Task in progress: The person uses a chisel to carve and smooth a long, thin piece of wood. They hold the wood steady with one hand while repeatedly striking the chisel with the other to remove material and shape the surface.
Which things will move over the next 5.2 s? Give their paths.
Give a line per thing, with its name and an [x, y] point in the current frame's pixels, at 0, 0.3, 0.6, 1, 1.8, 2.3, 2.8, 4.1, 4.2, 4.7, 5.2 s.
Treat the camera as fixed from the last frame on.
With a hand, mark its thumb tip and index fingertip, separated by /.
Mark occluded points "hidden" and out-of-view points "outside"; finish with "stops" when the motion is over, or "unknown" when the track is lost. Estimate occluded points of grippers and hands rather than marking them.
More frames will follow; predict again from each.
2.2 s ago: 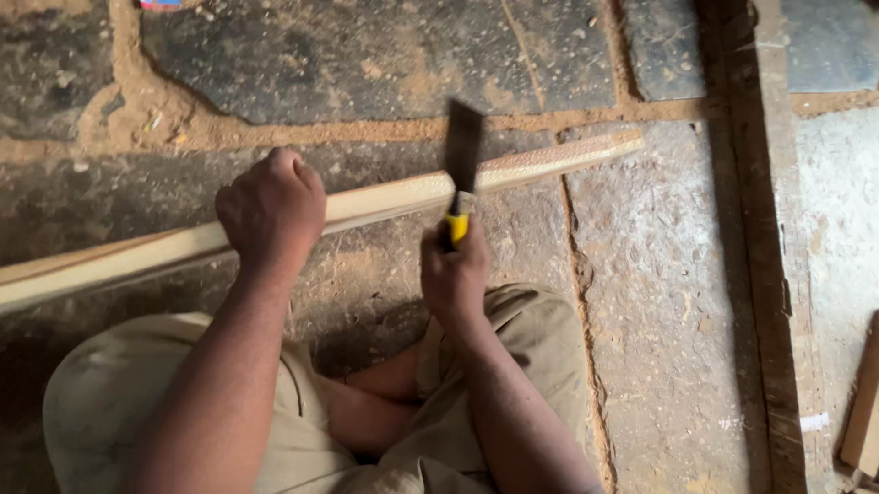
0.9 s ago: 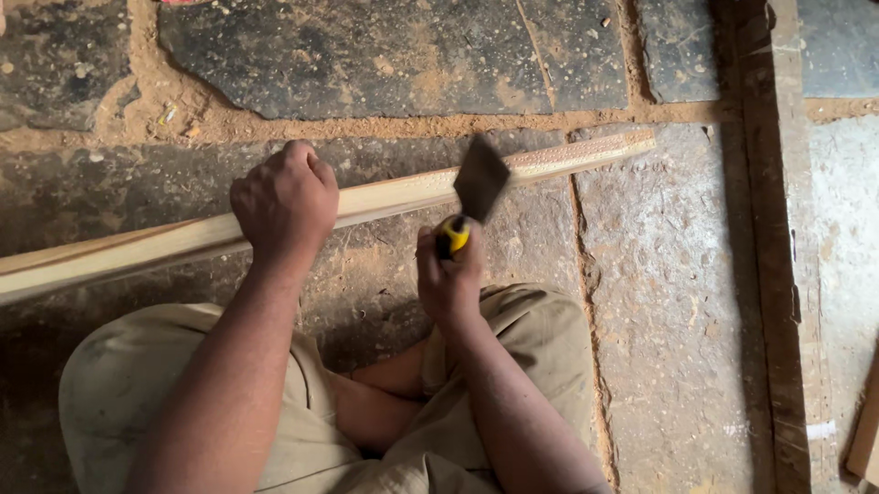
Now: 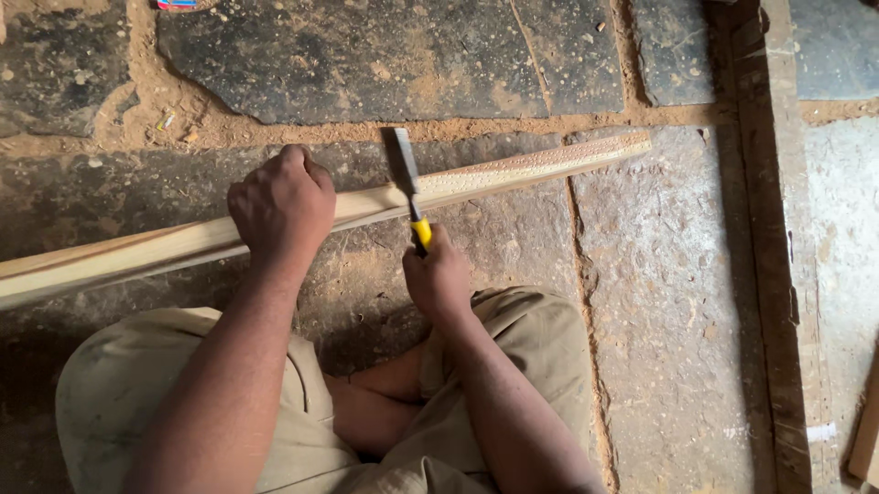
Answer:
wide chisel with yellow and black handle: [412, 200] [458, 211] [483, 215] [481, 220] [499, 232] [488, 231] [458, 213] [459, 198] [492, 202] [489, 216] [462, 200]
right hand: [413, 253]/[425, 242] [427, 235]/[440, 234] [437, 237]/[449, 237] [436, 241]/[446, 247] [451, 250]/[459, 243] [446, 249]/[452, 246] [437, 247]/[443, 238] [444, 242]/[454, 239] [459, 229]/[463, 231] [460, 234]/[468, 233] [448, 244]/[459, 237]

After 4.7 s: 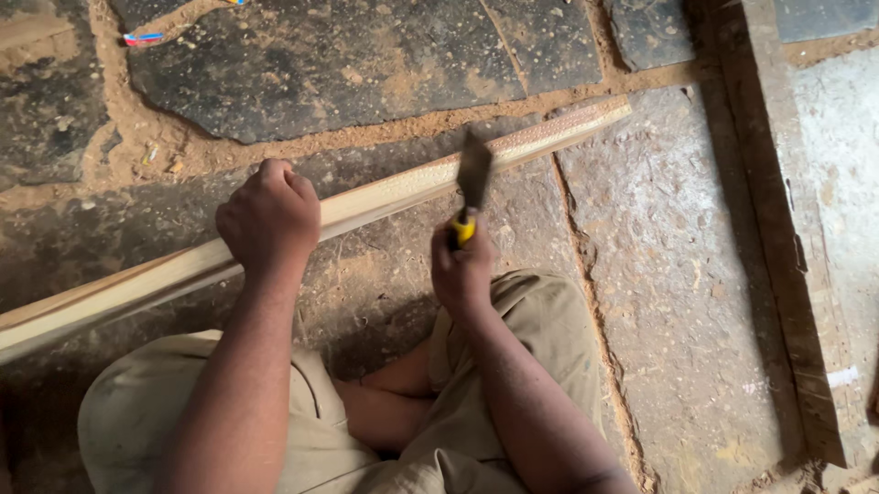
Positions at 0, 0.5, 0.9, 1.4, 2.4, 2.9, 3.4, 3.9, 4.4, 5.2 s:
wide chisel with yellow and black handle: [468, 204] [442, 192] [451, 187] [407, 200] [438, 213] [384, 202] [402, 189] [456, 204] [438, 209] [407, 222]
long thin pale wood strip: [325, 217] [325, 213] [323, 211] [316, 219] stops
right hand: [442, 226]/[450, 224] [434, 237]/[444, 228] [439, 229]/[447, 224] [403, 241]/[411, 238] [407, 226]/[417, 230] [393, 246]/[403, 231] [396, 233]/[407, 228] [417, 228]/[428, 231] [418, 233]/[428, 229] [407, 246]/[417, 234]

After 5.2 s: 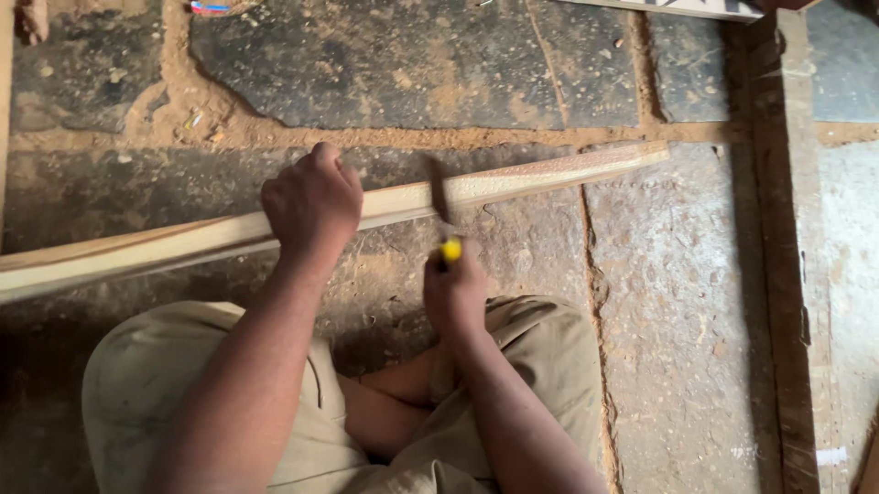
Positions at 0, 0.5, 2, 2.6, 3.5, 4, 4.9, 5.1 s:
wide chisel with yellow and black handle: [445, 224] [416, 211] [445, 218] [452, 196] [484, 224] [484, 231] [437, 213] [460, 198]
left hand: [341, 162]/[332, 170] [338, 165]/[328, 162] [339, 167]/[332, 165] [336, 161]/[327, 162] [304, 153]/[294, 160] [304, 159]/[294, 169] [304, 159]/[296, 170] [307, 161]/[291, 162]
right hand: [441, 247]/[452, 237] [412, 251]/[424, 243] [421, 245]/[432, 237] [424, 242]/[438, 238] [440, 259]/[451, 256] [435, 253]/[443, 246] [418, 243]/[428, 236] [429, 239]/[441, 233]

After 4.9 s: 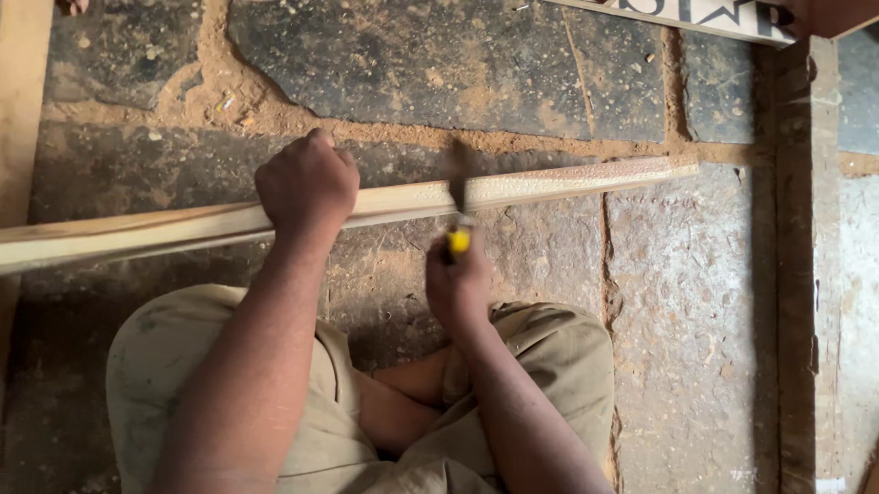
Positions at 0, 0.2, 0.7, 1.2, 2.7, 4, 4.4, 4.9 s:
wide chisel with yellow and black handle: [459, 214] [484, 201] [501, 222] [462, 215] [495, 216] [487, 232] [500, 241] [468, 233]
right hand: [438, 242]/[448, 236] [450, 239]/[462, 234] [456, 242]/[466, 243] [445, 240]/[459, 232] [453, 244]/[467, 244] [449, 244]/[464, 248] [457, 250]/[467, 256] [446, 248]/[459, 247]

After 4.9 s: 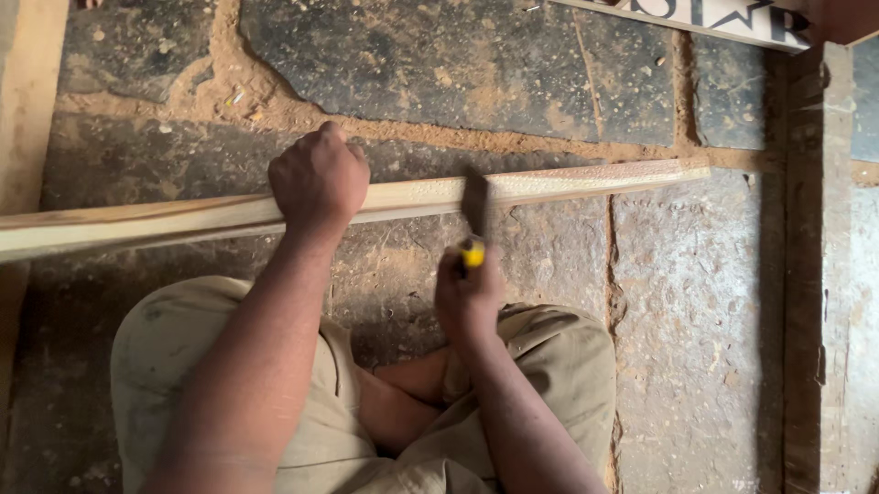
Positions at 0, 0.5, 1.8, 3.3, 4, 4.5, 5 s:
wide chisel with yellow and black handle: [474, 233] [446, 210] [476, 207] [467, 208] [501, 224] [475, 205] [515, 209]
right hand: [451, 248]/[465, 247] [442, 256]/[456, 243] [456, 250]/[472, 241] [450, 258]/[455, 253] [466, 252]/[477, 244] [457, 253]/[463, 247] [475, 251]/[487, 242]

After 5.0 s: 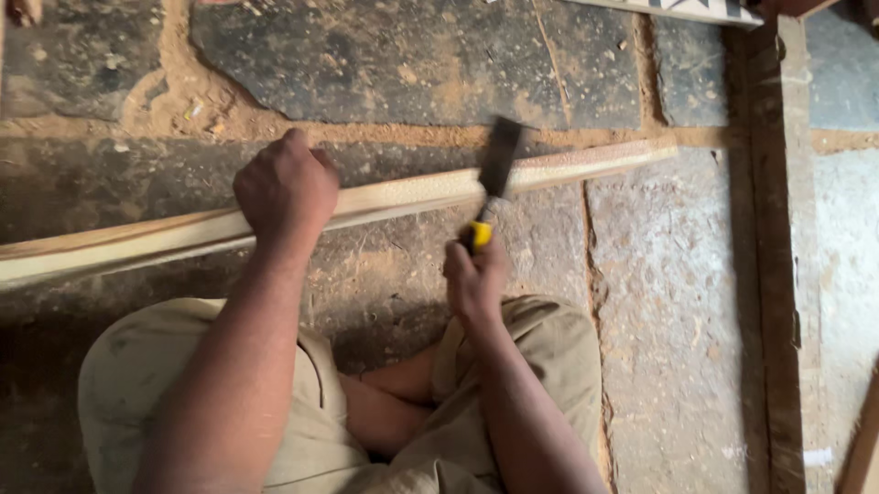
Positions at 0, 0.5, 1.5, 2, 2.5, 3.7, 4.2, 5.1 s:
wide chisel with yellow and black handle: [489, 200] [538, 211] [540, 173] [504, 174] [467, 211] [495, 210] [493, 207] [532, 208]
long thin pale wood strip: [352, 204] [352, 202] [248, 223] [348, 214] [403, 209] stops
left hand: [317, 147]/[304, 151] [312, 153]/[301, 154] [213, 271]/[147, 267] [381, 226]/[328, 205] [333, 160]/[306, 170] [337, 168]/[311, 170] [336, 169]/[311, 175] [339, 169]/[318, 176]
right hand: [451, 246]/[463, 236] [480, 235]/[487, 237] [486, 203]/[495, 202] [460, 216]/[473, 212] [452, 256]/[463, 249] [473, 245]/[479, 239] [477, 250]/[487, 246] [495, 233]/[504, 232]

